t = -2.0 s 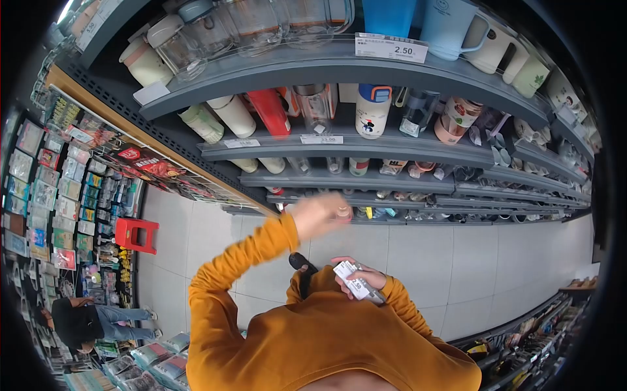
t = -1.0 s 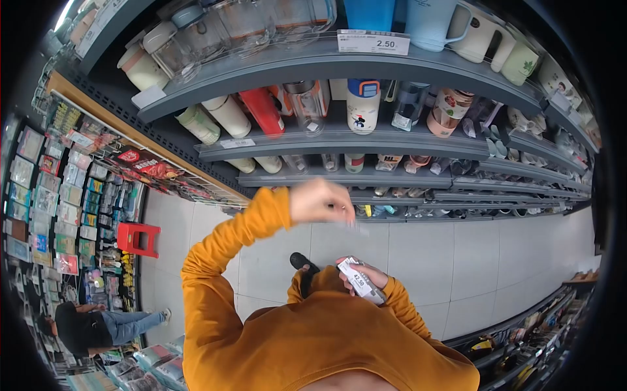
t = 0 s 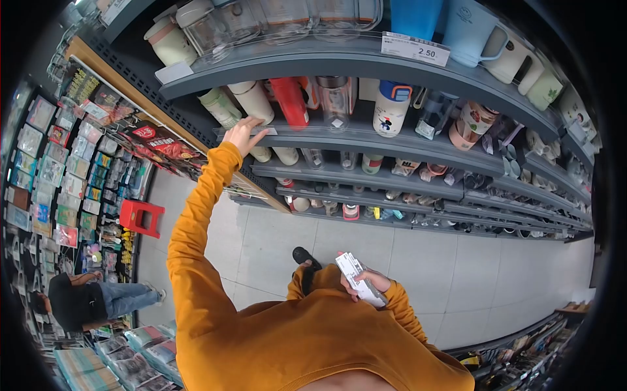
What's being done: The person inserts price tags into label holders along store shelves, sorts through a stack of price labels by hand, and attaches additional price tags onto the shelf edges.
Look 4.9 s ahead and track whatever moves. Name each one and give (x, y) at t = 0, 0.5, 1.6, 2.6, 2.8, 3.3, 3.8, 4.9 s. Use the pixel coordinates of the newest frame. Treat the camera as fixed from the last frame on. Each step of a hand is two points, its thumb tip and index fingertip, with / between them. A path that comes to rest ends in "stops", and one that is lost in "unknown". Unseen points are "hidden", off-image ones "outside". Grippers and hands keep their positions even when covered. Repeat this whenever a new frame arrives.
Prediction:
stack of white price labels: (360, 280) (359, 277) (371, 276) (385, 294) (383, 295) (375, 305) (358, 323) (290, 359)
small white price tag: (260, 131) (256, 116) (366, 252) hidden hidden hidden hidden hidden
white 2.50 price tag: (415, 50) (415, 50) (415, 50) (416, 49) (416, 48) (392, 276) (356, 309) hidden
left hand: (266, 131)/(261, 122) (254, 114)/(250, 112) (361, 252)/(366, 234) (393, 42)/(388, 34) (396, 34)/(387, 29) (393, 255)/(393, 250) (364, 303)/(365, 299) (291, 359)/(308, 347)
right hand: (357, 278)/(340, 258) (355, 275)/(342, 249) (371, 260)/(359, 258) (387, 288)/(388, 259) (385, 288)/(384, 259) (378, 285)/(371, 268) (348, 318)/(338, 314) (287, 357)/(281, 356)

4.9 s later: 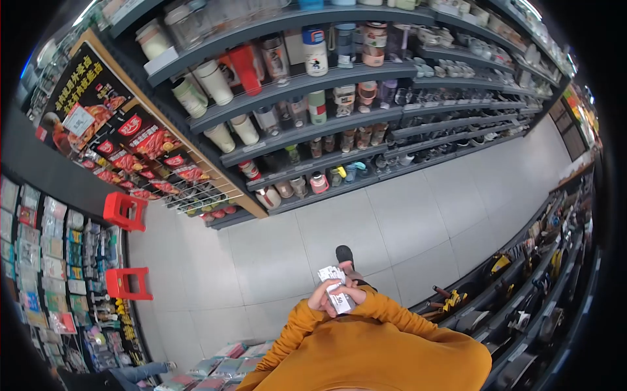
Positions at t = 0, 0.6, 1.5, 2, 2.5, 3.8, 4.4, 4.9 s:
stack of white price labels: (336, 290) (369, 237) (430, 232) (436, 216) (436, 222) (441, 212) (438, 218) (436, 214)
left hand: (337, 281)/(346, 264) (360, 225)/(357, 212) (427, 224)/(423, 218) (436, 207)/(430, 201) (439, 216)/(436, 212) (439, 210)/(432, 209) (435, 212)/(432, 209) (434, 211)/(426, 202)
right hand: (332, 293)/(325, 298) (377, 256)/(377, 239) (437, 228)/(436, 219) (445, 219)/(449, 215) (444, 217)/(444, 212) (454, 203)/(452, 194) (444, 214)/(441, 209) (445, 207)/(441, 199)

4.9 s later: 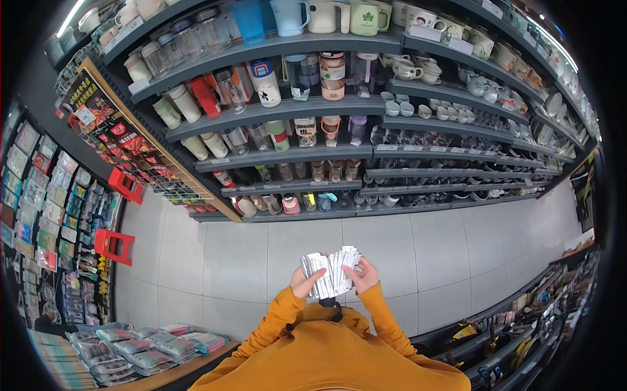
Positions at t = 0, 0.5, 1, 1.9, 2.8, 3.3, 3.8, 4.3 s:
right hand: (345, 269)/(348, 259) (342, 273)/(339, 269) (336, 277)/(335, 272) (338, 271)/(339, 266) (345, 270)/(344, 266) (339, 271)/(337, 266) (333, 275)/(333, 270) (340, 270)/(340, 266)

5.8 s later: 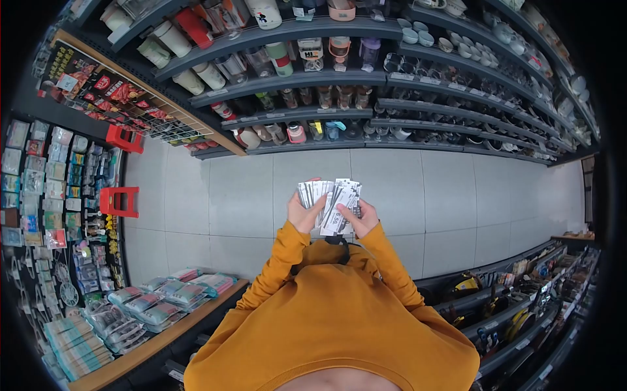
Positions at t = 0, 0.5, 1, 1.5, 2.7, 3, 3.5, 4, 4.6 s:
left hand: (323, 195)/(319, 180) (324, 200)/(321, 186) (318, 199)/(320, 190) (334, 206)/(334, 195) (326, 195)/(325, 189) (327, 199)/(325, 192) (326, 201)/(326, 188) (313, 199)/(314, 195) (328, 204)/(328, 199)
right hand: (341, 208)/(340, 202) (343, 205)/(342, 201) (359, 197)/(360, 193) (346, 203)/(344, 197) (347, 200)/(347, 195) (346, 202)/(345, 197) (341, 210)/(341, 205) (365, 195)/(363, 193) (344, 201)/(341, 201)

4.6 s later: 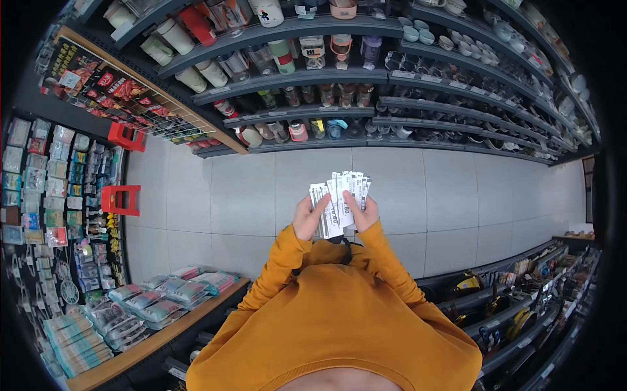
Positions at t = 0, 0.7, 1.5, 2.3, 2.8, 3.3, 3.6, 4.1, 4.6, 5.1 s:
stack of white price labels: (339, 203) (336, 199) (330, 206) (334, 194) (340, 200) (337, 201) (343, 195) (342, 199) (340, 198) (339, 190)
left hand: (330, 198)/(330, 193) (311, 192)/(311, 176) (319, 198)/(317, 182) (314, 190)/(313, 185) (323, 194)/(328, 192) (323, 192)/(326, 179) (310, 184)/(308, 170) (323, 191)/(328, 185) (323, 181)/(326, 170) (308, 179)/(317, 179)
right hand: (346, 195)/(343, 195) (356, 191)/(354, 190) (337, 207)/(335, 204) (355, 188)/(357, 184) (344, 193)/(342, 192) (337, 202)/(336, 197) (359, 189)/(359, 186) (344, 195)/(344, 191) (340, 200)/(340, 193) (349, 188)/(351, 182)

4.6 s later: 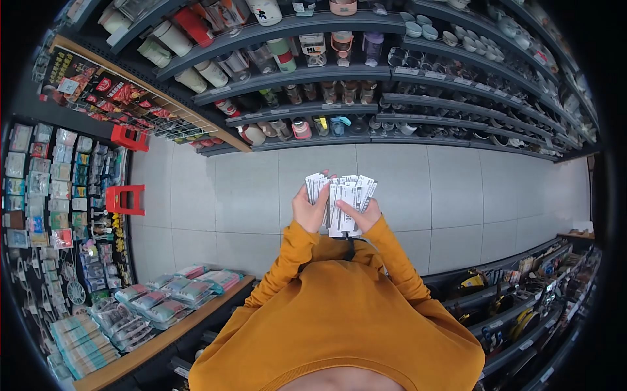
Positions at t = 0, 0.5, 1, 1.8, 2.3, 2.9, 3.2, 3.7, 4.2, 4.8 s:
stack of white price labels: (341, 202) (340, 194) (344, 199) (317, 222) (256, 176) (194, 154) (200, 176) (212, 181) (214, 189) (217, 187)
left hand: (323, 185)/(327, 174) (308, 183)/(317, 182) (328, 187)/(328, 173) (319, 215)/(317, 183) (245, 162)/(242, 138) (192, 145)/(187, 130) (209, 165)/(210, 154) (209, 170)/(213, 157) (209, 175)/(215, 164) (214, 174)/(219, 166)
right hand: (341, 204)/(341, 196) (351, 192)/(352, 185) (342, 192)/(344, 180) (317, 236)/(314, 226) (257, 192)/(271, 153) (198, 176)/(209, 153) (188, 193)/(200, 177) (204, 200)/(211, 193) (210, 196)/(220, 189) (224, 184)/(228, 182)

